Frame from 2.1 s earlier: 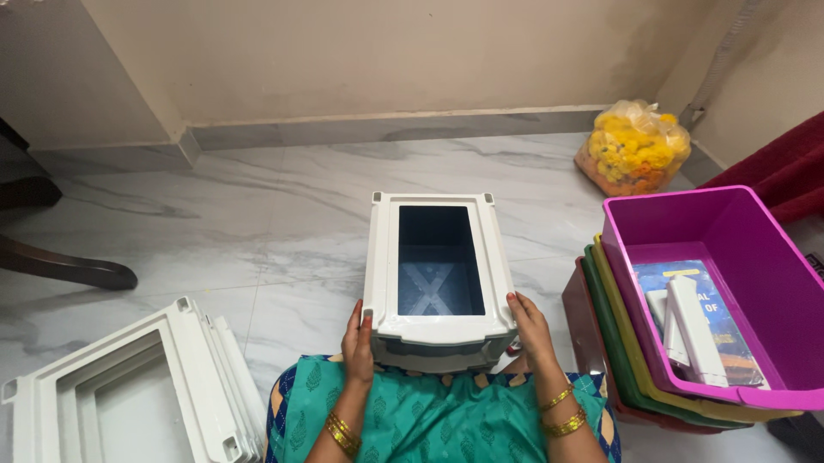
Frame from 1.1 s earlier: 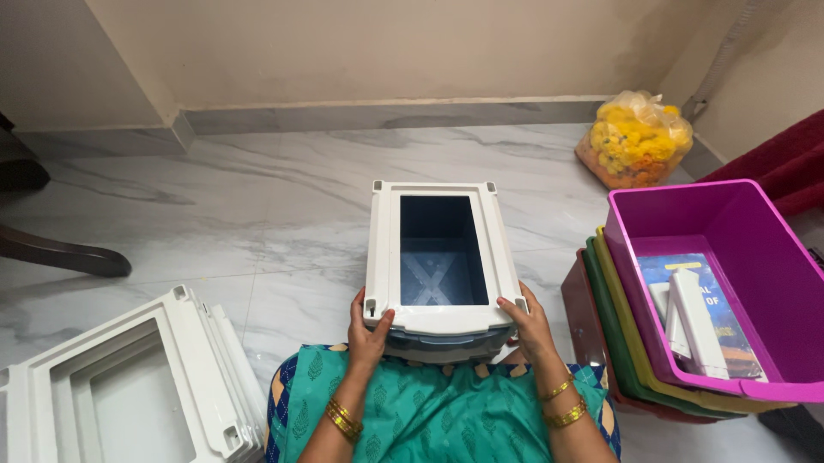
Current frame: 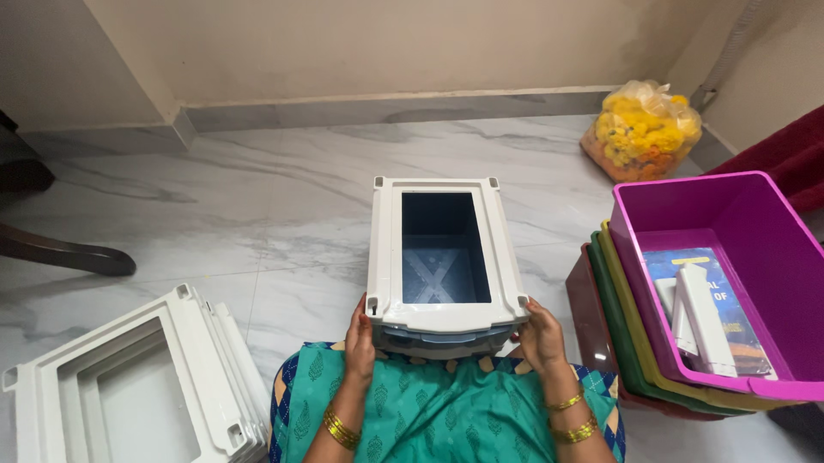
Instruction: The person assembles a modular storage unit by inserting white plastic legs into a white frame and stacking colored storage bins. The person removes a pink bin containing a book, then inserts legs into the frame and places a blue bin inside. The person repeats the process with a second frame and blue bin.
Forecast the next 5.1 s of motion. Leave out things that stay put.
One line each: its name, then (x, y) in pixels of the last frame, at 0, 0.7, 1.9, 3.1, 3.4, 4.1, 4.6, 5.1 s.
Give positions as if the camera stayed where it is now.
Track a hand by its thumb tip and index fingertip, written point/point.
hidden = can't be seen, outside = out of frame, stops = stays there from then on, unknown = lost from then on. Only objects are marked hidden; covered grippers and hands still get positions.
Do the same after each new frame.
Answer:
left hand: (363, 314)/(367, 295) (362, 315)/(373, 302) (355, 309)/(365, 295) (371, 221)/(367, 204) (370, 221)/(368, 205) (369, 227)/(371, 238) (382, 235)/(361, 227) (369, 228)/(363, 217)
right hand: (528, 304)/(510, 295) (520, 307)/(511, 294) (543, 297)/(521, 287) (500, 244)/(505, 228) (500, 244)/(501, 227) (504, 238)/(501, 235) (506, 243)/(505, 238) (518, 232)/(508, 227)

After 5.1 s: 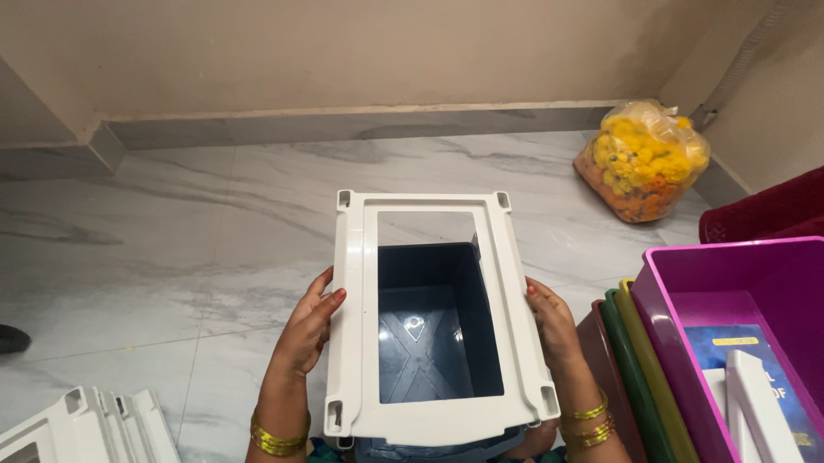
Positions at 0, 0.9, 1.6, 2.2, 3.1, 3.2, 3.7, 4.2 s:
white plastic top frame: (435, 313) (408, 353) outside outside outside outside outside outside
left hand: (344, 290)/(338, 268) (302, 413)/(283, 346) outside outside outside outside outside outside
right hand: (527, 289)/(513, 278) (528, 345)/(520, 293) outside/(343, 433) outside outside outside outside outside

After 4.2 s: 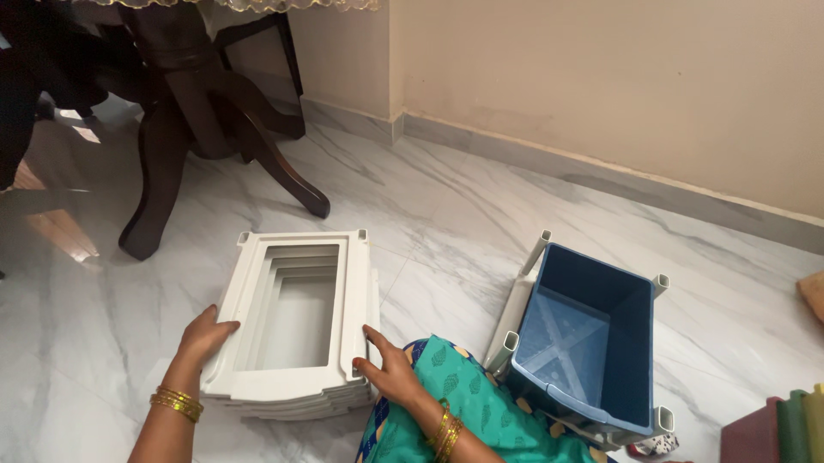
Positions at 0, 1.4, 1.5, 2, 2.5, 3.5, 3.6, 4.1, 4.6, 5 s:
white plastic top frame: (295, 313) (368, 282) stops
blue plastic bin: (585, 337) (585, 337) (585, 337) (585, 337) (585, 337) (582, 313) stops
left hand: (236, 324)/(214, 307) (513, 335)/(503, 313) (512, 333)/(505, 314) (517, 327)/(512, 317) (516, 335)/(502, 311) (499, 327)/(503, 320) (499, 327)/(503, 319) (516, 353)/(511, 349) (546, 408)/(552, 405) (535, 389)/(544, 400)
right hand: (356, 361)/(367, 326) (636, 419)/(642, 402) (631, 423)/(638, 392) (626, 408)/(641, 381) (625, 392)/(654, 372) (562, 395)/(561, 365) (572, 393)/(562, 366) (579, 389)/(566, 372) (580, 384)/(571, 367) (579, 379)/(588, 361)

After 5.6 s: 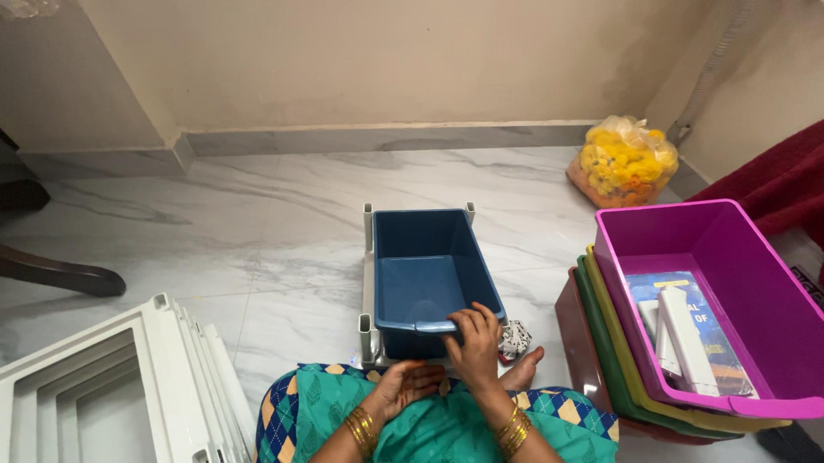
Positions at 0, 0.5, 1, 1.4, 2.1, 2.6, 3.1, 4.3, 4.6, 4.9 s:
blue plastic bin: (429, 273) (422, 260) (428, 253) (560, 214) (742, 249) (756, 254) (722, 275) (709, 275) stops
white plastic leg: (496, 322) (496, 322) (496, 322) (496, 322) (496, 322) (496, 322) (496, 322) (469, 305) (461, 306) (455, 307)
left hand: (419, 360)/(436, 366) (419, 358)/(428, 345) (420, 361)/(427, 342) (418, 352)/(425, 335) (416, 352)/(422, 347) (417, 353)/(422, 347) (417, 357)/(424, 350) (439, 335)/(433, 313) (452, 347)/(451, 307) (453, 347)/(451, 312)
right hand: (444, 334)/(451, 317) (444, 341)/(452, 320) (455, 339)/(458, 323) (596, 339)/(619, 334) (793, 345)/outside (819, 364)/outside (802, 395)/(815, 347) (459, 329)/(457, 303) (453, 331)/(453, 312) (451, 336)/(449, 317)

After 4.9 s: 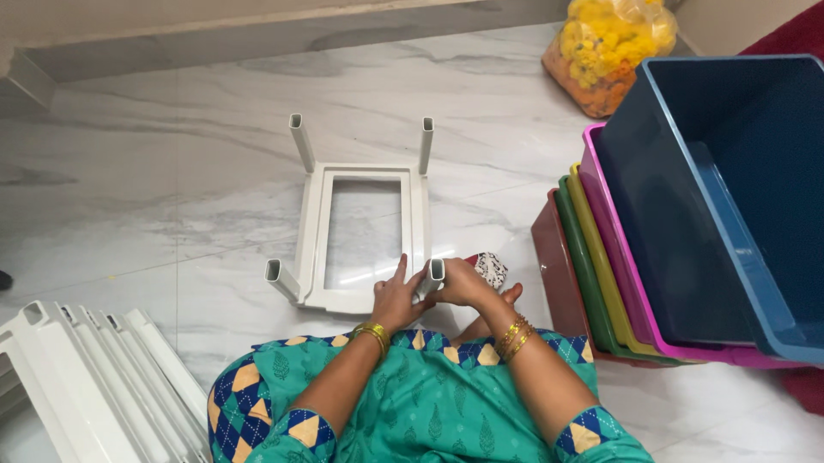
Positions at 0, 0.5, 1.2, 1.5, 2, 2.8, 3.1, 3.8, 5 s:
white plastic leg: (433, 278) (434, 280) (451, 251) (456, 246) (466, 231) (512, 251) stops
white plastic leg: (425, 145) (425, 145) (425, 145) (425, 145) (425, 145) (425, 145) (425, 145) (433, 164) (432, 167)
left hand: (433, 307)/(427, 268) (434, 306)/(428, 271) (437, 309)/(430, 275) (438, 313)/(432, 276) (439, 323)/(436, 285) (447, 315)/(432, 270) (443, 306)/(426, 262) (447, 257)/(427, 212) (441, 262)/(426, 212)
right hand: (430, 302)/(425, 280) (430, 303)/(427, 281) (436, 271)/(446, 248) (445, 263)/(452, 238) (454, 247)/(469, 233) (500, 249)/(521, 244) (436, 198)/(452, 165) (427, 188)/(442, 152) (425, 188)/(431, 174)

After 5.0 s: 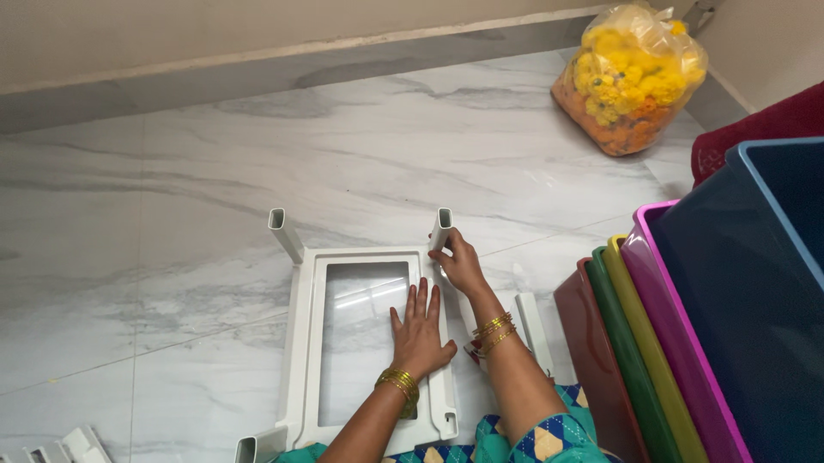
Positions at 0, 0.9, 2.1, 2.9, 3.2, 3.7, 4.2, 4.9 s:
white plastic leg: (439, 231) (442, 233) (439, 229) (444, 215) (474, 226) (549, 314) (553, 334) (562, 347)
left hand: (452, 347)/(432, 284) (451, 347)/(433, 284) (450, 344)/(432, 282) (452, 341)/(433, 282) (455, 336)/(435, 287) (440, 369)/(428, 334) (253, 449)/(236, 438) (287, 377)/(329, 362)
right hand: (430, 251)/(437, 235) (430, 252)/(439, 233) (429, 251)/(439, 237) (427, 234)/(440, 226) (465, 252)/(486, 242) (531, 323)/(551, 323) (530, 335)/(556, 310) (441, 400)/(436, 375)

